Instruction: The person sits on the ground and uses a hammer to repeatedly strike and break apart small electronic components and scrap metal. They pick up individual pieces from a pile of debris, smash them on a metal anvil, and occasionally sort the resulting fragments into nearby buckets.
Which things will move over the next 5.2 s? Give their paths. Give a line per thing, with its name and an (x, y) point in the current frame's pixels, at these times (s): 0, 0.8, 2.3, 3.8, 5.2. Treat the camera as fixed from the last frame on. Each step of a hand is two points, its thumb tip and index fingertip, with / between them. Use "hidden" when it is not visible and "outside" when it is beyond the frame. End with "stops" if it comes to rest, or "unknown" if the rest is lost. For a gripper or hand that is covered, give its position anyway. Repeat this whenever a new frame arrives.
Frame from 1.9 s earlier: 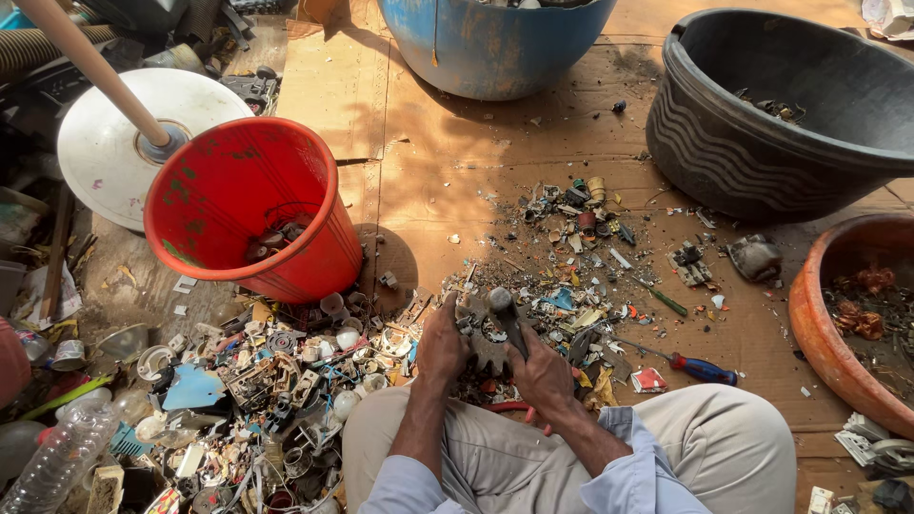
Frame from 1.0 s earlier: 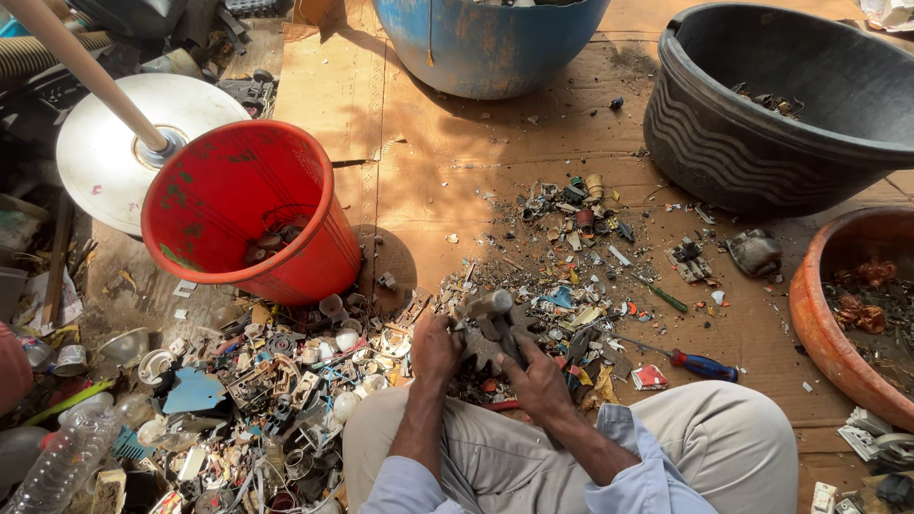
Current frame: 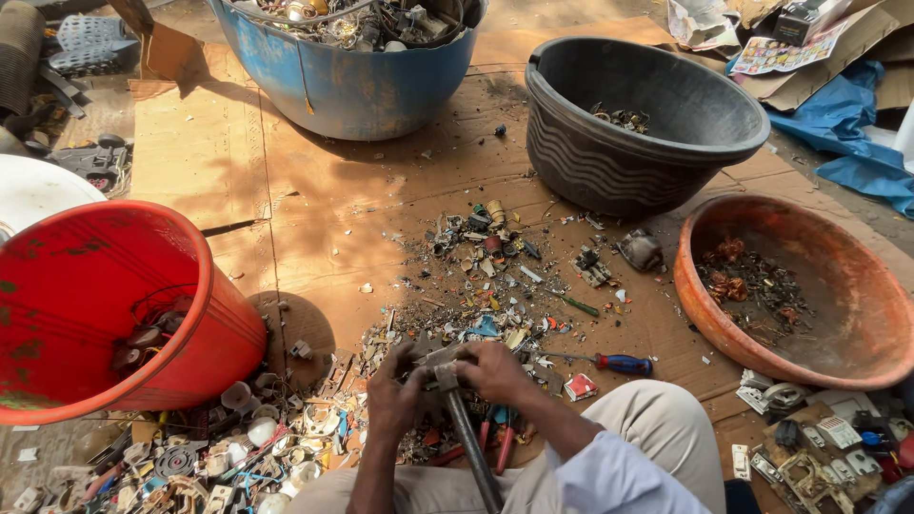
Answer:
steel hammer with dark handle: (461, 418) (461, 418) (455, 391) (449, 380) (451, 421)
small black plastic component: (417, 360) (372, 361) (391, 383) (400, 381) (402, 385)
left hand: (422, 371)/(411, 346) (383, 353)/(377, 346) (394, 399)/(388, 390) stops
right hand: (453, 366)/(453, 361) (530, 250)/(532, 241) (445, 404)/(449, 405) (455, 416)/(459, 373) (439, 429)/(445, 430)

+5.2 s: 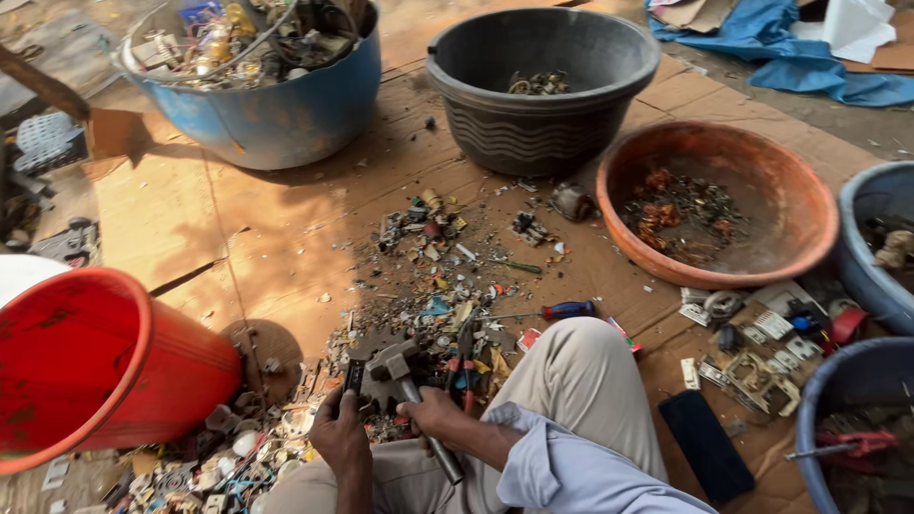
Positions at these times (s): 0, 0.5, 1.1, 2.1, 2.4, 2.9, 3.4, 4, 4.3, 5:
steel hammer with dark handle: (414, 398) (395, 399) stops
small black plastic component: (354, 377) (511, 328) hidden hidden hidden hidden hidden hidden hidden hidden
left hand: (347, 393)/(347, 385) (436, 385)/(416, 360) (364, 359)/(340, 349) (327, 366)/(305, 359) (329, 365)/(308, 359) (336, 367)/(318, 361) (335, 366)/(319, 361) (335, 366)/(321, 360) stops
right hand: (402, 408)/(412, 408) (505, 342)/(510, 317) (535, 325)/(546, 299) (450, 278)/(450, 276) (432, 287)/(419, 279) (420, 301)/(401, 295) (415, 305)/(396, 300) (417, 309)/(399, 301) (412, 271)/(412, 267) (428, 243)/(425, 249)

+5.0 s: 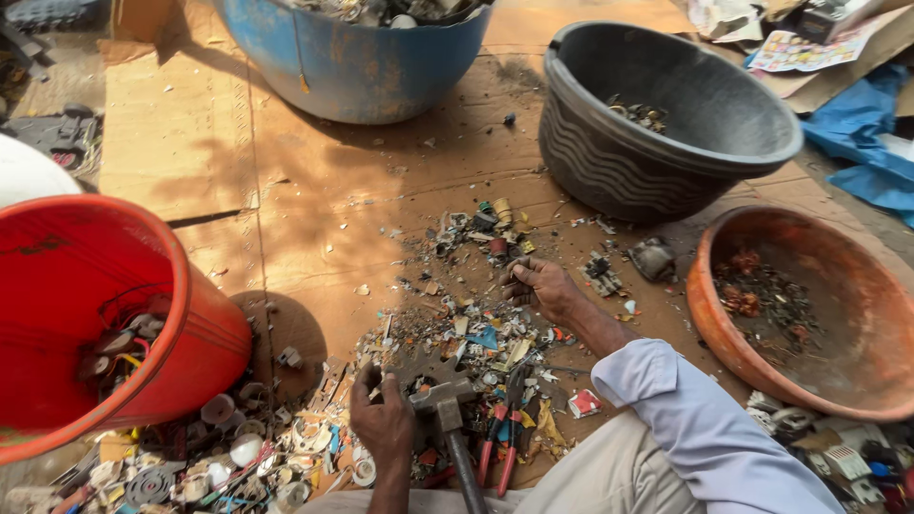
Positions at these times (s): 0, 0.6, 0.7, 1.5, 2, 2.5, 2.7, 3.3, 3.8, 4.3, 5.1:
round metal lamp holder: hidden hidden hidden (513, 244) (511, 291) (463, 421) (458, 408) (460, 401) (462, 395) (464, 396) (446, 400)
left hand: (388, 378)/(374, 367) (393, 375)/(377, 365) (391, 377)/(376, 366) (393, 379)/(379, 367) (392, 374)/(379, 362) (454, 406)/(470, 399) (448, 406)/(457, 399) (446, 390)/(459, 389) (455, 402)/(451, 385) (450, 395)/(453, 389) (444, 408)/(453, 381)
right hand: (518, 266)/(513, 271) (601, 264)/(600, 261) (543, 275)/(532, 274) (494, 267)/(501, 257) (508, 300)/(503, 293) (481, 431)/(466, 427) (475, 414)/(468, 396) (472, 396)/(460, 391) (468, 395)/(464, 391) (473, 390)/(466, 387) (451, 396)/(443, 406)

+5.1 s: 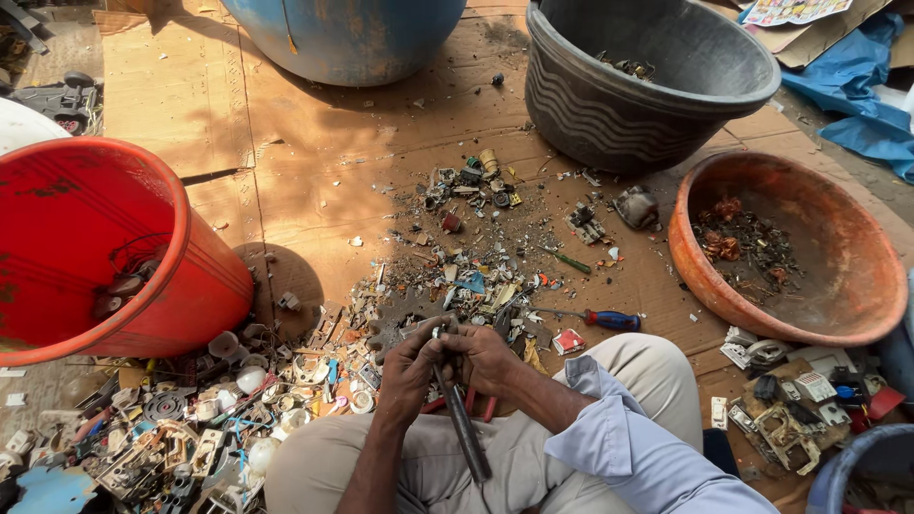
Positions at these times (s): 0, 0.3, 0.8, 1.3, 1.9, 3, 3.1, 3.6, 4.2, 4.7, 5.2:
small green screwdriver: (570, 261) (570, 261) (520, 239) (437, 315) (423, 318) hidden hidden hidden hidden hidden (624, 228)
round metal lamp holder: (438, 334) (410, 316) (405, 313) (409, 319) (412, 322) (435, 333) (436, 327) (441, 346) hidden hidden (608, 143)
left hand: (436, 339)/(446, 317) (392, 315)/(411, 305) (384, 312)/(405, 298) (383, 315)/(408, 311) (387, 316)/(413, 303) (418, 324)/(424, 312) (412, 325)/(414, 315) (350, 339)/(341, 338) (441, 402)/(437, 411) (422, 378)/(415, 372) (405, 339)/(400, 331)
right hand: (443, 332)/(436, 341) (530, 276)/(525, 275) (533, 247)/(533, 243) (446, 329)/(453, 311) (443, 331)/(446, 318) (439, 328)/(434, 311) (438, 325)/(433, 311) (440, 351)/(438, 340) (481, 391)/(480, 390) (473, 401)/(475, 403) (622, 154)/(608, 159)

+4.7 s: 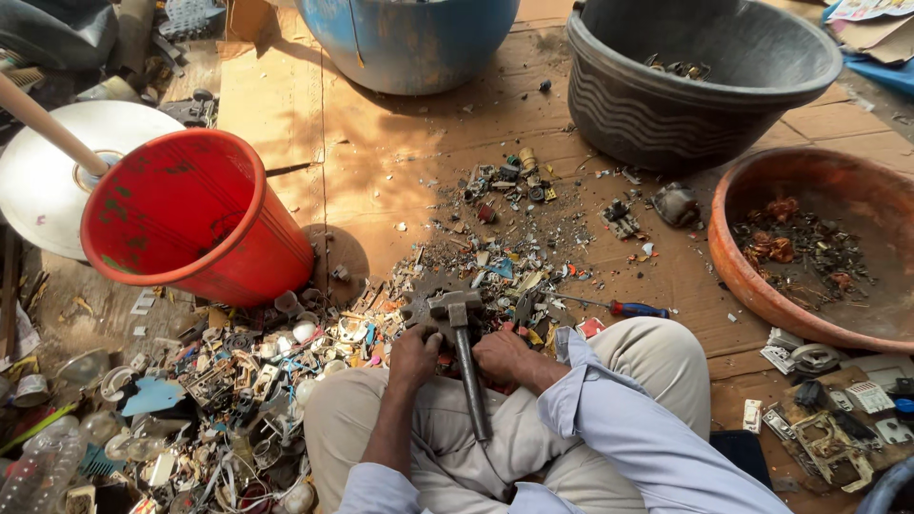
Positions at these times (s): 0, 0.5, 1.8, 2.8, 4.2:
steel hammer with dark handle: (466, 358) (466, 358) (466, 358) (466, 358) (445, 288)
small green screwdriver: hidden (618, 204) hidden (579, 266) (579, 266)
dark red bulb socket: (486, 213) (486, 213) (489, 267) (417, 301) (417, 297)
left hand: (438, 334)/(435, 331) (428, 300)/(425, 295) (442, 290)/(448, 280) (417, 310)/(403, 277) (427, 308)/(399, 276)
right hand: (486, 364)/(488, 368) (622, 137)/(611, 143) (485, 286)/(484, 258) (511, 296)/(522, 290) (450, 300)/(462, 297)

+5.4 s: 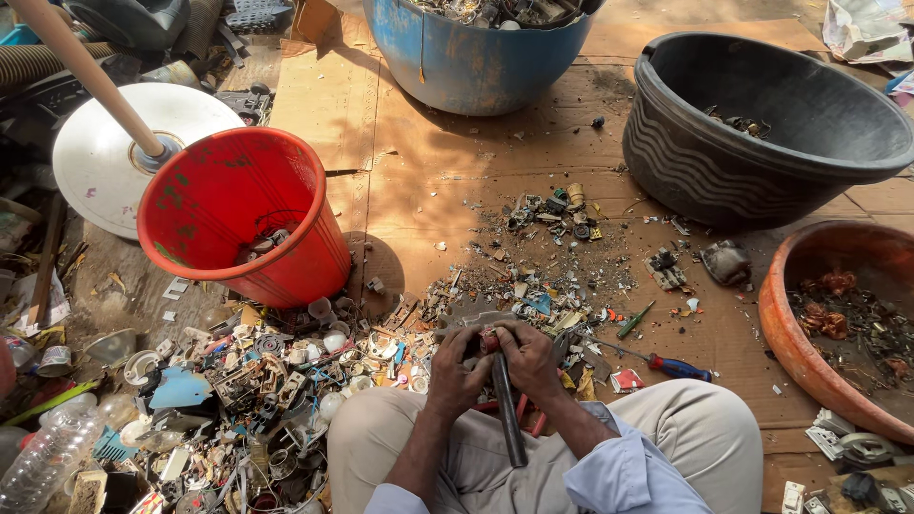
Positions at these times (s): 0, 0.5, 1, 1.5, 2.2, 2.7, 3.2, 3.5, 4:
steel hammer with dark handle: (503, 388) (503, 388) (503, 388) (503, 388) (509, 373) (509, 344) (462, 344) (487, 318) (478, 328)
dark red bulb socket: (487, 341) (474, 342) (444, 326) hidden hidden hidden hidden hidden hidden
small grey socket insert: hidden hidden (516, 335) (487, 335) (456, 334) (456, 333) hidden hidden hidden
left hand: (487, 357)/(478, 328) (474, 340)/(480, 336) (429, 327)/(437, 326) (449, 330)/(439, 320) (454, 329)/(446, 323) (446, 325)/(442, 323) (381, 324)/(390, 325) stops
right hand: (499, 332)/(493, 326) (492, 335)/(487, 326) (524, 318)/(512, 315) (502, 334)/(494, 322) (496, 356)/(496, 366) (501, 348)/(501, 344) (474, 362)/(479, 335) (489, 351)/(496, 315) (482, 348)/(490, 322)

